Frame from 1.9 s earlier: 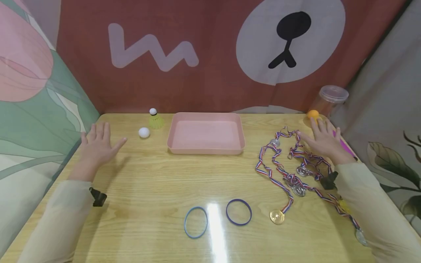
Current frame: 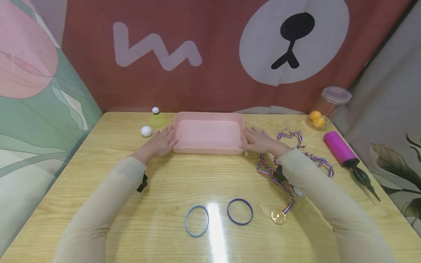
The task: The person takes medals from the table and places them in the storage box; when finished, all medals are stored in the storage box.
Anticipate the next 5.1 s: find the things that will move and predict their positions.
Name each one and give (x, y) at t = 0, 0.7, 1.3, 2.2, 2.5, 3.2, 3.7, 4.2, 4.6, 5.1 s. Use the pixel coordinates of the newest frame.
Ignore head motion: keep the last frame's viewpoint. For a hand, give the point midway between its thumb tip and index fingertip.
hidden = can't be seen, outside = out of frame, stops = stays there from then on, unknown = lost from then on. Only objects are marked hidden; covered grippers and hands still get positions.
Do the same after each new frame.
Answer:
pink plastic tray: (209, 133) (210, 144) (210, 155) (211, 159) stops
gold medal with striped ribbon: (278, 217) (278, 217) (278, 217) (278, 217) (278, 217) (279, 213) (281, 212) (279, 210) (281, 207) (286, 177)
left hand: (177, 133) (177, 146) (176, 160) unknown
right hand: (243, 136) (247, 149) (251, 163) (256, 167) (272, 184) (279, 213) (281, 206) (282, 202) (281, 198) (290, 169)

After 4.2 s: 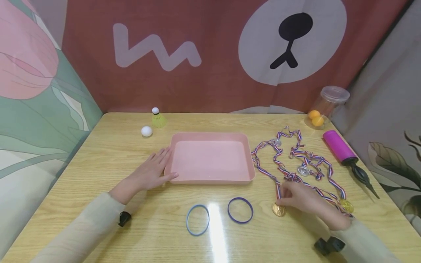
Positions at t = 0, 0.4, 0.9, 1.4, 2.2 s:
gold medal with striped ribbon: (279, 209) (280, 206) (286, 176) (293, 139) (291, 99)
right hand: (281, 201) (280, 197) (289, 167) (299, 130) (301, 86)

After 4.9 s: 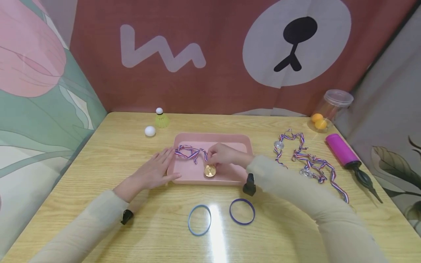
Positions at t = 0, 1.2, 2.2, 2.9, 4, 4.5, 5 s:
gold medal with striped ribbon: (210, 171) (182, 176) stops
silver medal with striped ribbon: (279, 145) (279, 145) (279, 145) hidden (279, 146) (279, 145) (286, 131)
right hand: (210, 163) (185, 170) (197, 158) (246, 135) (282, 146) (283, 145) (291, 128)

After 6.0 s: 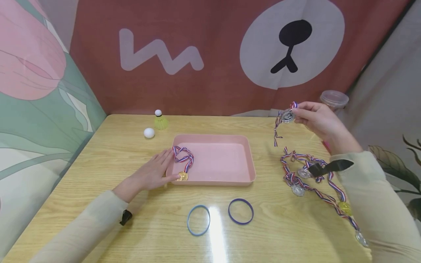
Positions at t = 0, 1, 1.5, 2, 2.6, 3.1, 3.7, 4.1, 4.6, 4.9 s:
silver medal with striped ribbon: (287, 116) (227, 150) (206, 148) (201, 153) (198, 175) stops
right hand: (295, 111) (229, 145) (208, 142) (201, 148) (201, 171) (200, 173) (201, 171) (211, 156) (255, 152) (283, 163)

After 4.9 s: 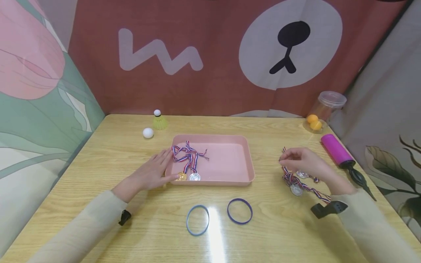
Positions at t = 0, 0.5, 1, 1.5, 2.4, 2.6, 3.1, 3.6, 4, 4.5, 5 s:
silver medal with striped ribbon: (297, 190) (297, 190) (297, 189) (297, 190) (306, 151) (307, 145) (293, 137) (260, 142) (234, 144) (210, 146) (206, 157)
right hand: (282, 163) (300, 185) (296, 191) (299, 188) (311, 147) (311, 140) (295, 132) (262, 136) (235, 139) (210, 140) (206, 154)

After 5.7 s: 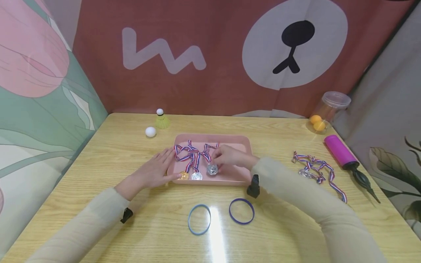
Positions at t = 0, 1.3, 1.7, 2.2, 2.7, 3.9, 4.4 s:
right hand: (213, 166) (213, 174) (218, 167) (251, 152) (298, 157) (312, 177) (313, 168)

